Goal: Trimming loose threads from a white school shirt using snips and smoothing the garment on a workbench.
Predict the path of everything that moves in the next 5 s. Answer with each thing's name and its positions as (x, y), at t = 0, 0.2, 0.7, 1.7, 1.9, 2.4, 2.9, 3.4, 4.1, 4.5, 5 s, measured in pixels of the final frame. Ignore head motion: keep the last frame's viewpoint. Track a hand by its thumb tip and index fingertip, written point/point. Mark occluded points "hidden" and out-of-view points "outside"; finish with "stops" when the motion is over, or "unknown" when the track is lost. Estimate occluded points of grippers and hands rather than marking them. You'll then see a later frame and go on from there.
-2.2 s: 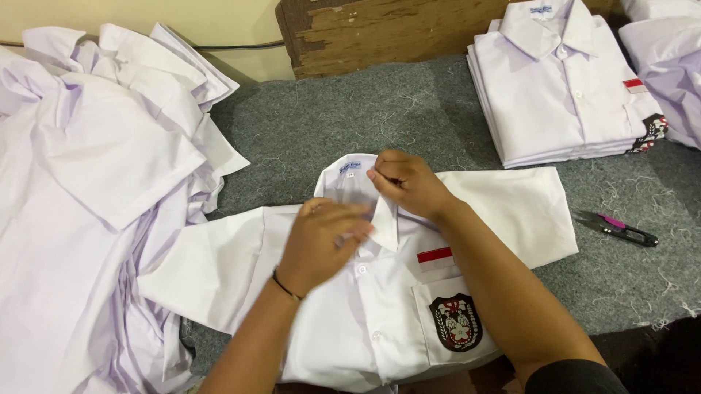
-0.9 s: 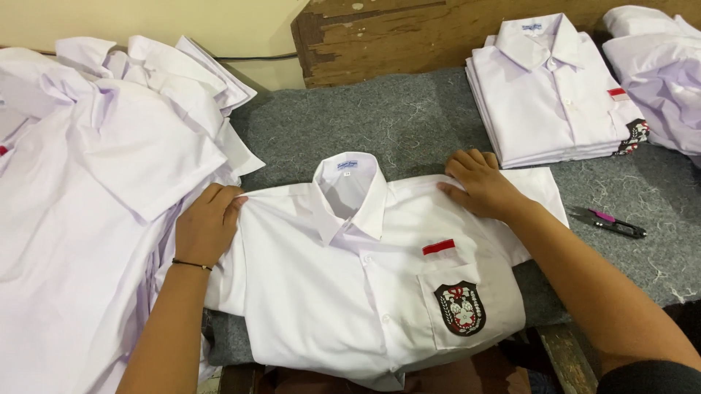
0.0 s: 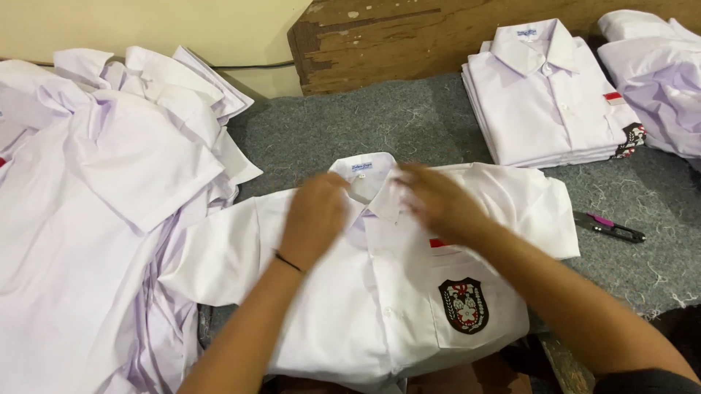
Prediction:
left hand: (332, 203)/(335, 181) (372, 224)/(374, 200) (381, 210)/(370, 188) (391, 206)/(381, 181) (390, 206)/(380, 177) (393, 210)/(391, 184) (393, 211)/(390, 185) (393, 211)/(390, 185) (394, 210)/(391, 184) (394, 213)/(393, 185) (305, 171)/(328, 162)
right hand: (397, 196)/(394, 188) (391, 220)/(376, 195) (394, 202)/(379, 185) (376, 148)/(372, 145) (386, 150)/(375, 150) (389, 158)/(370, 159) (381, 145)/(377, 146) (382, 156)/(388, 156) (382, 153)/(397, 160) (383, 149)/(395, 158) (354, 201)/(362, 198)

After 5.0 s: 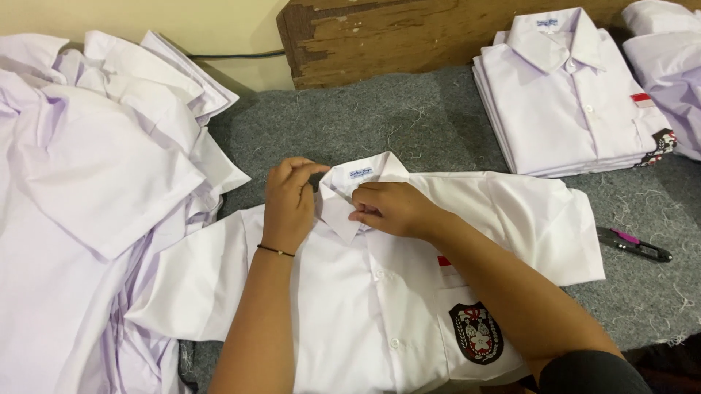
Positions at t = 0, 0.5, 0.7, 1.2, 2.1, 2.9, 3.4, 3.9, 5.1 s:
left hand: (301, 184)/(326, 172) (329, 170)/(327, 181) (331, 170)/(322, 177) (315, 170)/(324, 154) (328, 173)/(312, 173) (371, 201)/(338, 158) (377, 207)/(336, 158) (377, 208)/(339, 159) (372, 210)/(324, 153)
right hand: (356, 216)/(366, 214) (357, 215)/(367, 213) (360, 214)/(368, 215) (361, 212)/(369, 209) (367, 210)/(366, 204) (365, 181)/(367, 145) (372, 195)/(390, 132) (377, 167)/(409, 113) (379, 161)/(394, 117)

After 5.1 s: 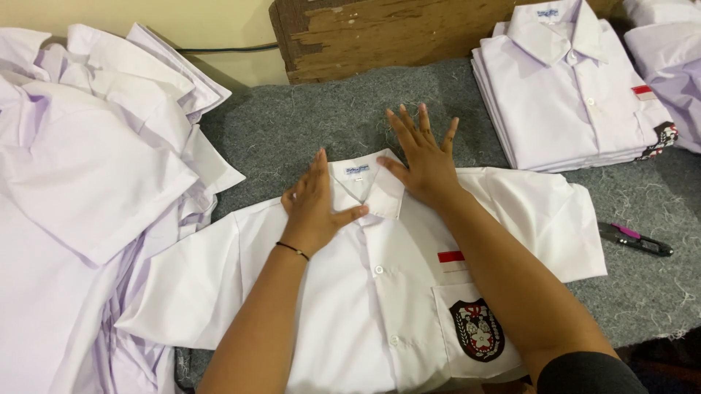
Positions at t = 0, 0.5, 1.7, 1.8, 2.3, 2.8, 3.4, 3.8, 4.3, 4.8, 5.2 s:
left hand: (369, 210)/(319, 151) (351, 202)/(306, 147) (339, 184)/(337, 185) (339, 183)/(335, 186) (341, 174)/(337, 186) (315, 180)/(311, 190) (319, 171)/(314, 176) (327, 168)/(320, 178) (317, 162)/(313, 179) (344, 190)/(335, 161) (348, 190)/(326, 156)
right hand: (376, 159)/(390, 113) (352, 205)/(358, 199) (353, 204)/(357, 202) (347, 201)/(347, 195) (352, 196)/(350, 201) (352, 190)/(351, 196) (347, 186)/(348, 191) (343, 206)/(337, 182) (346, 209)/(343, 183) (349, 203)/(363, 147) (350, 194)/(362, 142)

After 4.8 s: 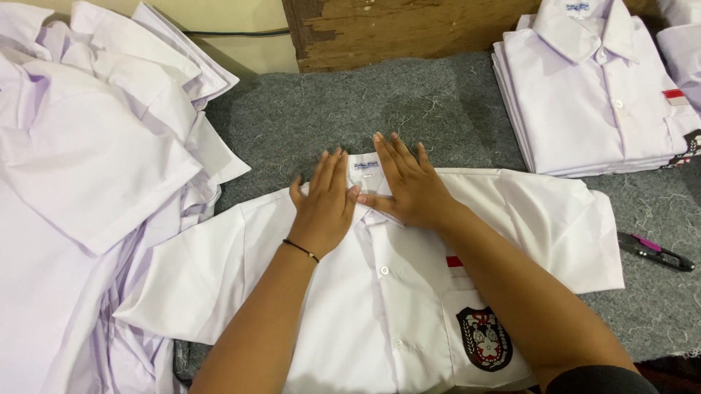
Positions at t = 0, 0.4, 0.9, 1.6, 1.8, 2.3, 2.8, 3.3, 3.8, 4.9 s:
left hand: (354, 186)/(345, 156) (358, 186)/(337, 150) (325, 162)/(311, 133) (366, 189)/(339, 153) (370, 192)/(338, 151) (376, 190)/(321, 131) (381, 217)/(335, 149) (359, 281)/(328, 232) (295, 382)/(268, 328) (329, 368)/(306, 321)
right hand: (359, 200)/(376, 142) (360, 192)/(374, 137) (397, 140)/(413, 104) (370, 193)/(379, 143) (370, 197)/(382, 139) (369, 178)/(386, 124) (365, 201)/(380, 137) (431, 268)/(439, 220) (516, 323)/(519, 272) (431, 371)/(440, 309)

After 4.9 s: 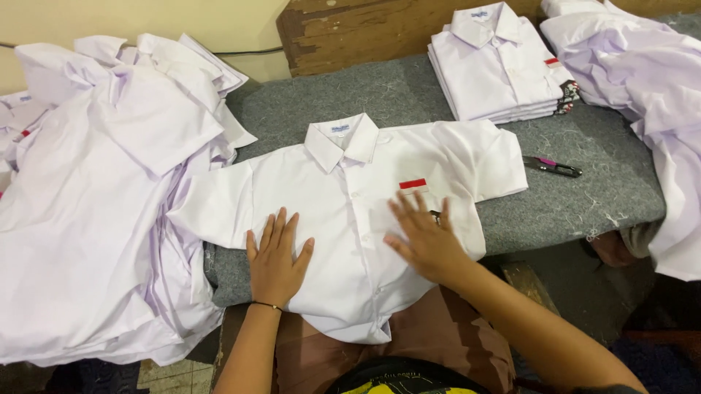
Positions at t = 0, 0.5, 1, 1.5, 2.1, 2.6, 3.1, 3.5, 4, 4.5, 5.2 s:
left hand: (312, 239)/(296, 217) (311, 239)/(295, 217) (311, 239)/(296, 217) (339, 246)/(339, 214) (383, 261)/(377, 228) stops
right hand: (384, 239)/(390, 204) (395, 235)/(398, 204) (413, 232)/(422, 197) (407, 233)/(401, 203) (409, 176)/(399, 158) (395, 189)/(381, 171) (382, 219)/(368, 194) (440, 162)/(442, 139) (506, 150)/(509, 150) (525, 136)/(529, 136) (538, 135)/(530, 125)

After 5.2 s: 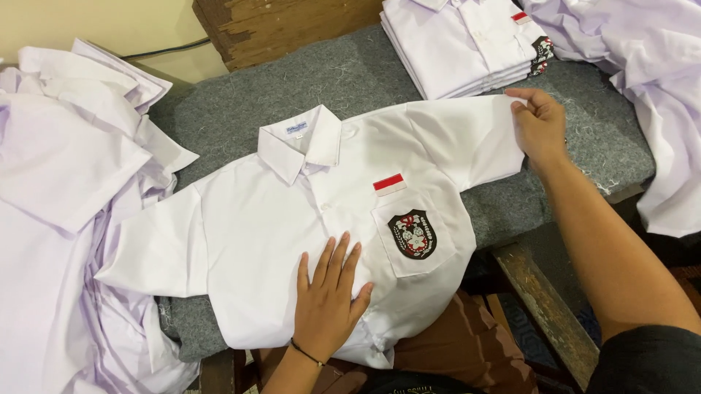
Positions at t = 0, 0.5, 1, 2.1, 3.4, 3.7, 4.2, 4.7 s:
black and pink thread snips: (533, 144) (533, 144) (533, 144) (551, 130) (564, 134) stops
left hand: (370, 282)/(359, 246) (371, 282)/(359, 247) (362, 277)/(357, 249) (354, 251)/(359, 233) (376, 167)/(367, 140) (377, 168)/(367, 140) (378, 167)/(368, 141) (379, 158)/(370, 129)
right hand: (515, 105)/(506, 95) (506, 118)/(505, 90) (499, 120)/(491, 110) (541, 133)/(545, 121) (455, 127)/(468, 102) (465, 126)/(477, 97) (478, 125)/(493, 103) (478, 125)/(479, 112)

